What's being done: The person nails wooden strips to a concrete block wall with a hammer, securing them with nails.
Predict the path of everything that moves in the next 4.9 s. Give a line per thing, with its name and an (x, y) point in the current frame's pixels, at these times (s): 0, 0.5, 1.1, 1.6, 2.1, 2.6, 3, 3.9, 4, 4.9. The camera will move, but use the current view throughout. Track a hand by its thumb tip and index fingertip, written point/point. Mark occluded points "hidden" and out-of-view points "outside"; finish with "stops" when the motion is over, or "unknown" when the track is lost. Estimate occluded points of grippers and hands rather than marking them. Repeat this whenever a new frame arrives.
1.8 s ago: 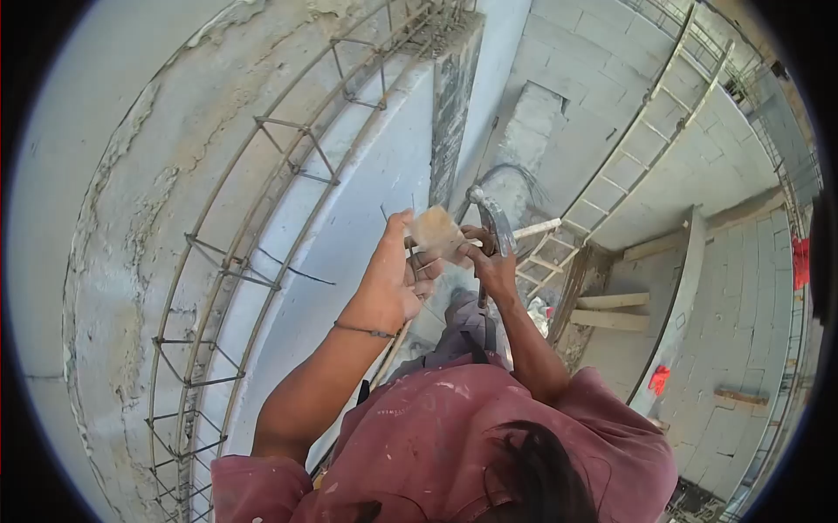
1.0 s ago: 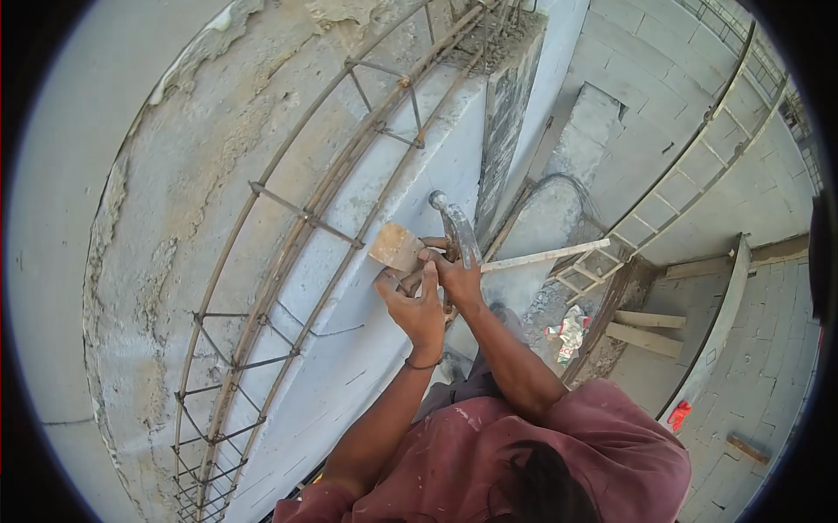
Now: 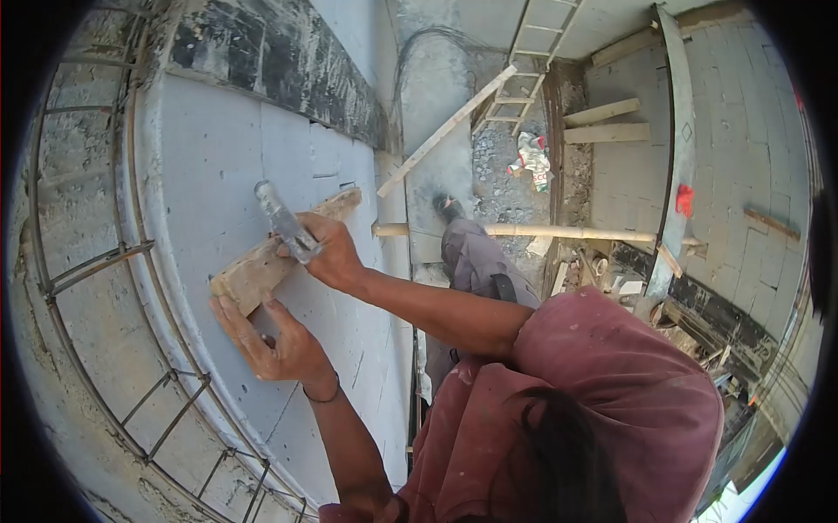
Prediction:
short wooden strip: (278, 254) (280, 268) (279, 265) (277, 255) (266, 269) (320, 256) (324, 256) (320, 242) (319, 242) (328, 240)
claw hammer: (293, 229) (292, 248) (308, 233) (304, 233) (305, 240) (303, 247) (304, 246) (303, 231) (303, 232) (307, 221)
long steel nail: hidden hidden hidden (313, 383) (265, 329) hidden hidden (329, 311) (335, 305) (352, 277)
left hand: (262, 290)/(227, 291) (255, 299)/(228, 305) (253, 299)/(223, 307) (280, 342)/(259, 341) (260, 309)/(230, 308) (256, 306)/(229, 328) (271, 300)/(236, 327) (343, 291)/(337, 287) (346, 296)/(337, 288) (349, 274)/(346, 274)
right hand: (282, 249)/(281, 228) (288, 271)/(281, 238) (304, 269)/(300, 223) (300, 265)/(291, 233) (300, 259)/(290, 231) (309, 261)/(297, 234) (306, 256)/(298, 230) (309, 255)/(293, 225) (309, 254)/(293, 225) (308, 257)/(303, 229)

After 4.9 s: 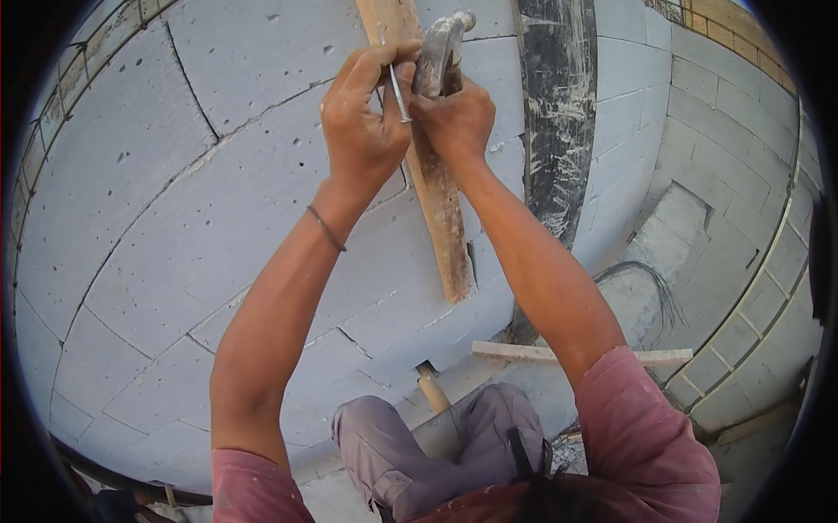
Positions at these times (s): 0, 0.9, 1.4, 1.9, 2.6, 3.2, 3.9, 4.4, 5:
short wooden strip: (422, 141) (432, 160) (429, 164) (433, 176) (433, 181) (433, 180) (432, 161) (418, 121) (419, 102)
claw hammer: (445, 68) (462, 160) (521, 159) (532, 347) (515, 264) (611, 316) (522, 289) (438, 278) (455, 263)
long steel nail: (398, 93) hidden hidden (469, 216) (468, 216) (468, 218) hidden hidden hidden
left hand: (407, 66)/(410, 46) (450, 239)/(458, 228) (457, 230)/(457, 218) (457, 227)/(461, 206) (455, 227)/(457, 211) (454, 224)/(453, 213) (452, 230)/(457, 219) (448, 214)/(466, 197) (408, 104)/(451, 94)
right hand: (396, 91)/(428, 89) (401, 97)/(452, 78) (491, 70)/(515, 91) (523, 344)/(524, 334) (523, 305)/(529, 285) (565, 310)/(553, 306) (494, 293)/(500, 281) (439, 270)/(467, 236) (448, 267)/(471, 229)

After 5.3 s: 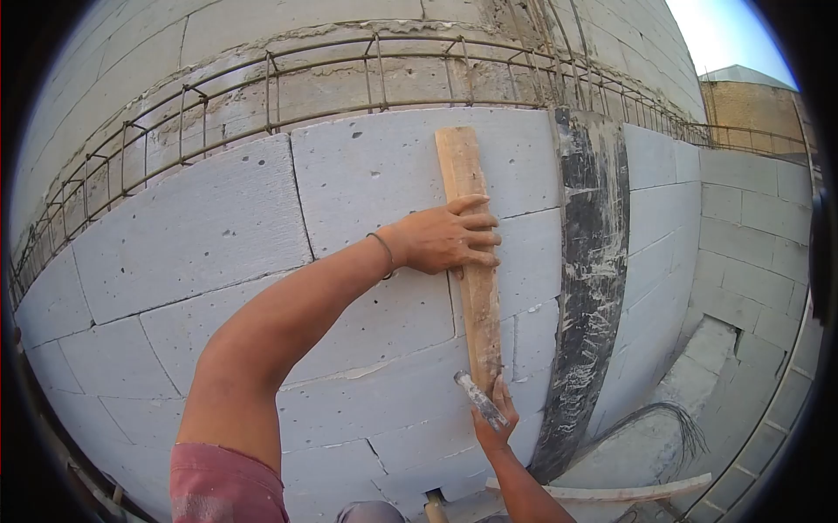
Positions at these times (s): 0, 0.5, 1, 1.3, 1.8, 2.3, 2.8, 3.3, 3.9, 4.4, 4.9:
short wooden strip: (475, 265) (478, 265) (477, 270) (478, 272) (478, 319) (478, 324) (477, 326) (478, 323) (479, 320) (481, 282) (479, 278)
claw hammer: (484, 404) (483, 404) (483, 406) (483, 409) (525, 419) (558, 403) (584, 425) (564, 413) (546, 402) (556, 419) (573, 419)
left hand: (468, 268)/(500, 266) (464, 280)/(502, 270) (461, 287)/(501, 280) (457, 288)/(500, 280) (463, 285)/(498, 278) stops
right hand: (479, 402)/(501, 376) (476, 400)/(499, 377) (476, 402)/(499, 380) (480, 402)/(499, 381) (524, 439)/(523, 444) (536, 434)/(537, 432) (556, 446)/(550, 435) unknown

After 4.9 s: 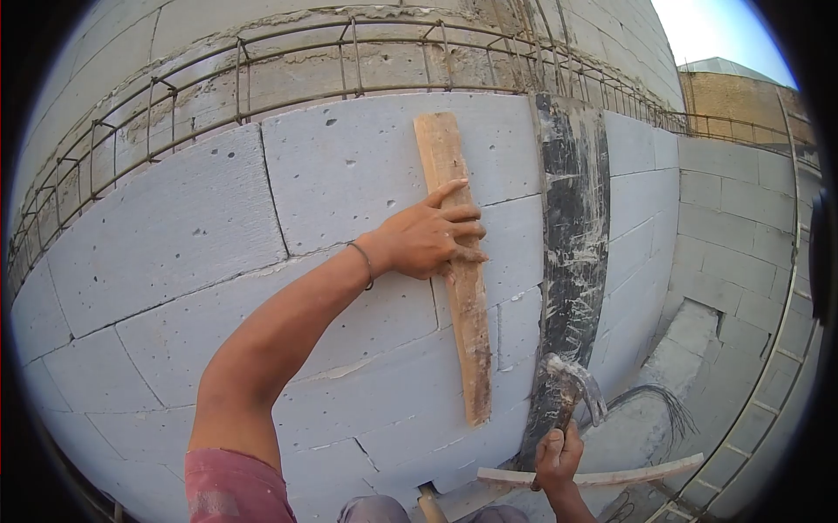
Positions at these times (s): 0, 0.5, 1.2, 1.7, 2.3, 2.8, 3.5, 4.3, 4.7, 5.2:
short wooden strip: (462, 268) (459, 270) (456, 275) (459, 275) (459, 274) (462, 290) (462, 308) stops
claw hammer: (566, 408) (566, 407) (561, 405) (564, 409) (569, 403) (561, 405) (529, 389) (535, 391) (537, 390) (614, 444)
right hand: (553, 431)/(551, 433) (554, 430)/(550, 434) (549, 427)/(544, 435) (551, 430)/(546, 439) (555, 429)/(550, 440) (550, 433)/(543, 444) (517, 425)/(526, 422) (527, 416)/(526, 424) (533, 416)/(526, 426) (588, 447)/(574, 437)

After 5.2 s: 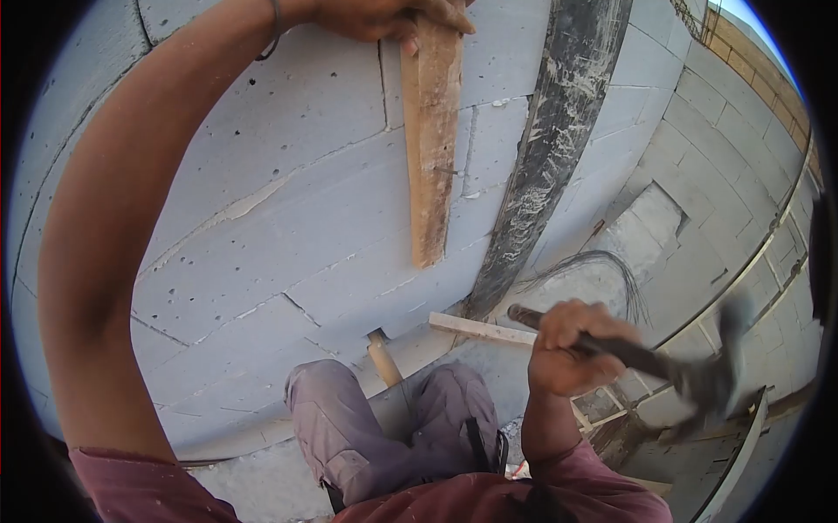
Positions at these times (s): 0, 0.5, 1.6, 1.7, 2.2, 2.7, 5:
short wooden strip: (432, 97) (434, 96) (429, 66) (436, 68) (447, 70) (440, 100) hidden
claw hammer: (651, 362) (554, 257) (603, 135) (662, 29) hidden (660, 278) hidden
right hand: (615, 355)/(596, 333) (518, 318)/(516, 292) (637, 175)/(613, 189) (726, 37)/(689, 47) unknown

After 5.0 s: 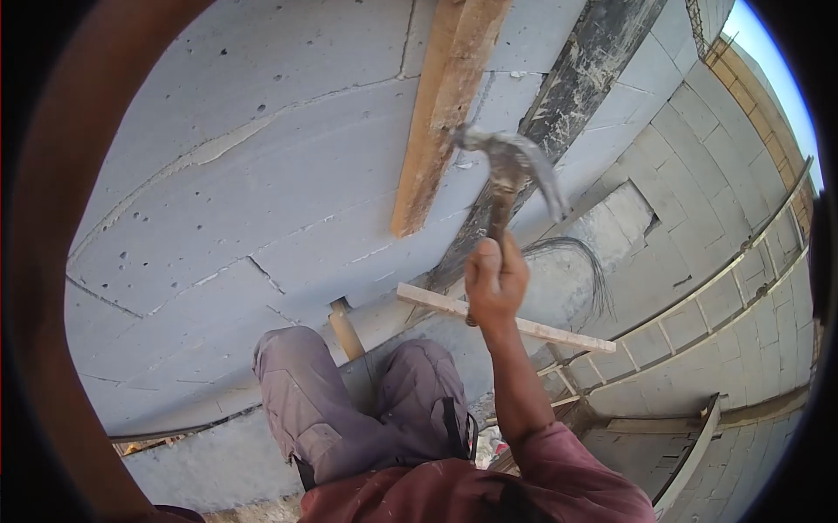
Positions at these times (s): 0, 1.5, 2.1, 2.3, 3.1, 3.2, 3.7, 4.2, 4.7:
short wooden strip: hidden (452, 34) (408, 75) stops
claw hammer: hidden (487, 302) (523, 387) (500, 375) (483, 366) stops

